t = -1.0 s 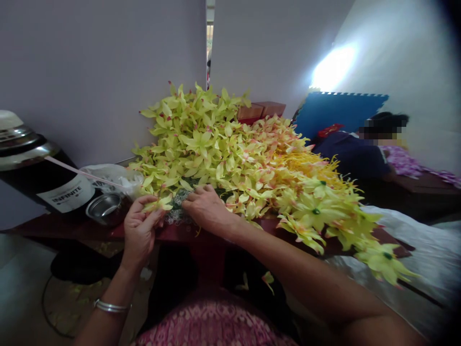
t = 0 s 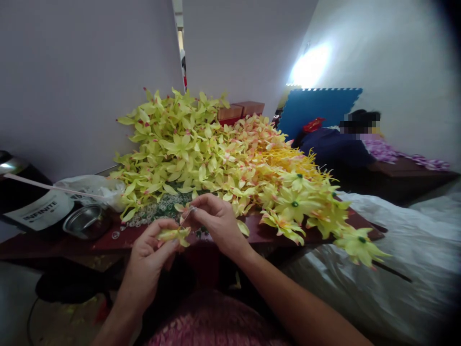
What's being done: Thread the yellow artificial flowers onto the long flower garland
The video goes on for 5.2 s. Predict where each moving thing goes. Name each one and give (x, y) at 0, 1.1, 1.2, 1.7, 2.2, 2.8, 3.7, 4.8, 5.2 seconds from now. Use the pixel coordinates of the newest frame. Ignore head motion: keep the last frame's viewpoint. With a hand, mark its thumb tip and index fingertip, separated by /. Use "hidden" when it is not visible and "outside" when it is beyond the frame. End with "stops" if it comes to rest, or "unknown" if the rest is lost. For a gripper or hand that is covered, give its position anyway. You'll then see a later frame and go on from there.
small yellow artificial flower with thin stem: (175, 235) (180, 241) (181, 242) (175, 235) (166, 234) (156, 235) (163, 227) (176, 202) (196, 208)
small clear plastic spacer: (190, 210) (196, 216) (198, 215) (184, 225) hidden hidden hidden hidden hidden
left hand: (185, 238)/(179, 229) (188, 245)/(181, 236) (188, 245)/(181, 235) (186, 239)/(178, 226) (184, 241)/(172, 218) (178, 241)/(162, 214) (182, 233)/(170, 206) (184, 208)/(175, 192) (200, 212)/(196, 200)
right hand: (190, 211)/(191, 209) (199, 220)/(200, 214) (200, 219)/(201, 213) (190, 231)/(185, 223) (176, 248)/(168, 227) (177, 258)/(159, 236) (177, 244)/(169, 222) (239, 203)/(227, 192) (276, 173)/(265, 166)

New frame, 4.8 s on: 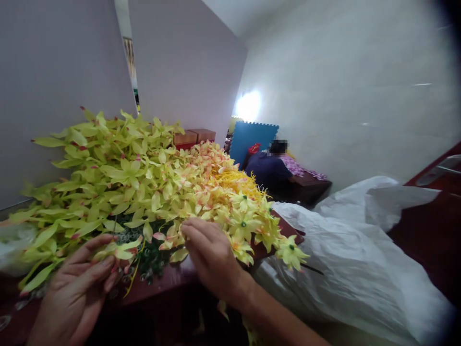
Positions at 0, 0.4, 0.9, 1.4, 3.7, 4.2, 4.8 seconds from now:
small yellow artificial flower with thin stem: (115, 252) (145, 252) (134, 248) (130, 251) hidden (159, 262) (163, 268)
yellow fabric petal layer: hidden hidden hidden hidden (166, 252) (162, 260) (163, 266)
left hand: (126, 259)/(116, 237) (149, 258)/(145, 241) (139, 251)/(133, 236) (133, 255)/(129, 241) unknown
right hand: (191, 241)/(178, 230) (225, 203)/(216, 196) (180, 199)/(176, 200) (160, 211)/(165, 215) (169, 255)/(167, 246) (185, 278)/(170, 258) (182, 279)/(168, 261)

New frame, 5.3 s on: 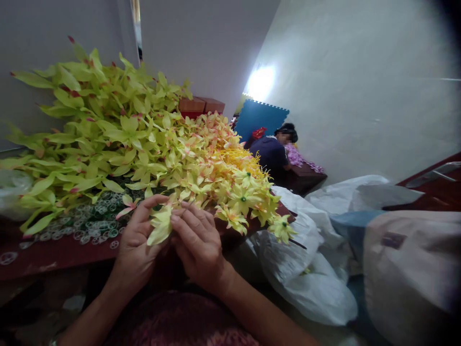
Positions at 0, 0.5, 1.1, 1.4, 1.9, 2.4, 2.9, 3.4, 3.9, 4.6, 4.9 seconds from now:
small yellow artificial flower with thin stem: (161, 225) (161, 222) (163, 226) (154, 226) (114, 223) (113, 225) (119, 221) (129, 228) (139, 232) (147, 239) (148, 237)
yellow fabric petal layer: (161, 224) (161, 221) (163, 225) (157, 226) (118, 222) (117, 223) (124, 218) hidden hidden hidden hidden
yellow fabric petal layer: hidden hidden hidden hidden (143, 182) (141, 178) (155, 170) (148, 208) (155, 218) (151, 233) (151, 233)
left hand: (186, 237)/(168, 199) (169, 229)/(170, 203) (156, 213)/(167, 206) (155, 223)/(151, 212) (117, 224)/(105, 213) (116, 228)/(108, 218) (123, 221)/(115, 210) (141, 224)/(135, 213) (148, 233)/(142, 216) (153, 240)/(145, 214) (154, 241)/(146, 215)
right hand: (176, 238)/(168, 221) (176, 235)/(166, 212) (180, 233)/(172, 210) (182, 228)/(168, 212) (156, 195)/(156, 199) (152, 187)/(152, 193) (166, 170)/(161, 170) (162, 201)/(157, 197) (175, 217)/(165, 211) (170, 233)/(159, 230) (173, 231)/(160, 228)

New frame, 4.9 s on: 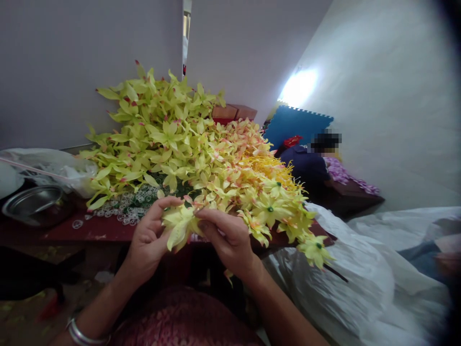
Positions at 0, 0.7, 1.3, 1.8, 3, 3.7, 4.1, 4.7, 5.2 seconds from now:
small yellow artificial flower with thin stem: (181, 225) (181, 221) (178, 221) (172, 224) (172, 229) (155, 223) (110, 229) (87, 231) (84, 225)
yellow fabric petal layer: (184, 222) (183, 219) (180, 219) (172, 223) (172, 227) (156, 223) (112, 227) (90, 229) (86, 223)
long thin pink stick: (36, 170) (36, 170) (36, 170) (36, 170) (36, 170) (36, 170) (36, 170) (36, 170) (63, 135)
left hand: (186, 229)/(180, 206) (186, 227)/(179, 201) (181, 226)/(178, 211) (178, 230)/(174, 216) (180, 221)/(180, 212) (157, 213)/(157, 209) (110, 219)/(107, 219) (87, 222)/(83, 221) (86, 220)/(79, 219)
right hand: (203, 224)/(193, 219) (203, 224)/(195, 216) (190, 234)/(182, 218) (187, 237)/(175, 223) (182, 233)/(173, 224) (179, 221)/(165, 210) (130, 177)/(124, 180) (20, 164)/(28, 171) (35, 141)/(44, 155)

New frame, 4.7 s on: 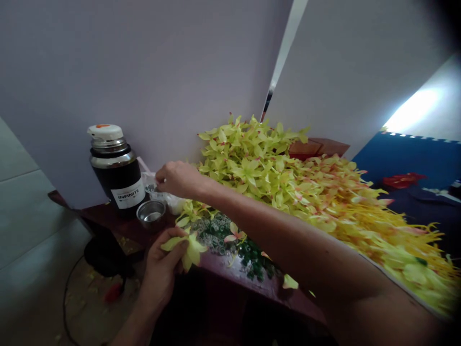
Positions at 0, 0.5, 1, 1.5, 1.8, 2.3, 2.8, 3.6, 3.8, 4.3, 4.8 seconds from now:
small yellow artificial flower with thin stem: (187, 246) (184, 239) (181, 233) (192, 236) (199, 242) (204, 248) (208, 254) (216, 266) (215, 267) (217, 269) (214, 265)
yellow fabric petal layer: (189, 245) (186, 238) (183, 232) (194, 235) (202, 240) (207, 247) (210, 253) (218, 264) (217, 265) (219, 267) (216, 263)
long thin pink stick: (149, 172) (174, 162) (206, 153) (236, 195) (246, 206) (253, 210) (258, 211) (259, 223) (265, 223) (267, 229) (268, 230)
left hand: (190, 238)/(183, 235) (187, 235)/(180, 232) (184, 229)/(175, 222) (195, 233)/(186, 223) (202, 237)/(192, 227) (210, 243)/(200, 232) (213, 250)/(205, 236) (216, 263)/(210, 244) (216, 263)/(209, 245) (219, 266)/(212, 248) (219, 268)/(208, 249)
right hand: (160, 184)/(160, 188) (172, 170)/(173, 179) (196, 154)/(198, 161) (235, 191)/(237, 197) (245, 204)/(247, 209) (251, 208)/(253, 216) (258, 208)/(261, 216) (263, 218)/(263, 224) (268, 218)/(268, 222) (271, 224)/(270, 226) (271, 225)/(270, 226)

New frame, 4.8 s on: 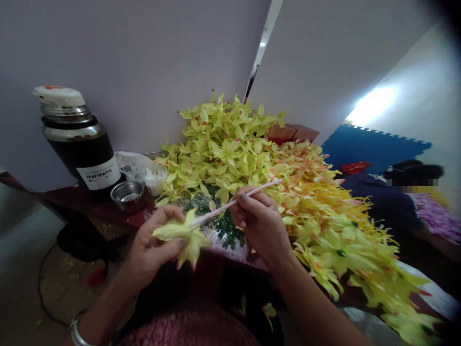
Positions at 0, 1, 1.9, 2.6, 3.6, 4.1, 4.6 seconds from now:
small yellow artificial flower with thin stem: (187, 236) (188, 236) (174, 230) (156, 236) (176, 228) (195, 227) (200, 232)
yellow fabric petal layer: (189, 235) (190, 234) (176, 228) (157, 234) (179, 227) (197, 225) (199, 231)
long thin pink stick: (236, 201) (235, 205) (225, 166) (150, 151) stops
large yellow fabric petal layer: hidden hidden hidden hidden (215, 172) (235, 206) (227, 224)
left hand: (190, 238)/(181, 223) (191, 237)/(182, 224) (178, 231)/(168, 218) (158, 234)/(150, 223) (183, 233)/(170, 218) (203, 232)/(190, 214) (210, 237)/(198, 220)
right hand: (240, 197)/(240, 198) (241, 200)/(241, 201) (224, 167)/(226, 171) (149, 162)/(151, 165) (220, 182)/(217, 186) (248, 220)/(247, 220) (238, 236)/(235, 238)

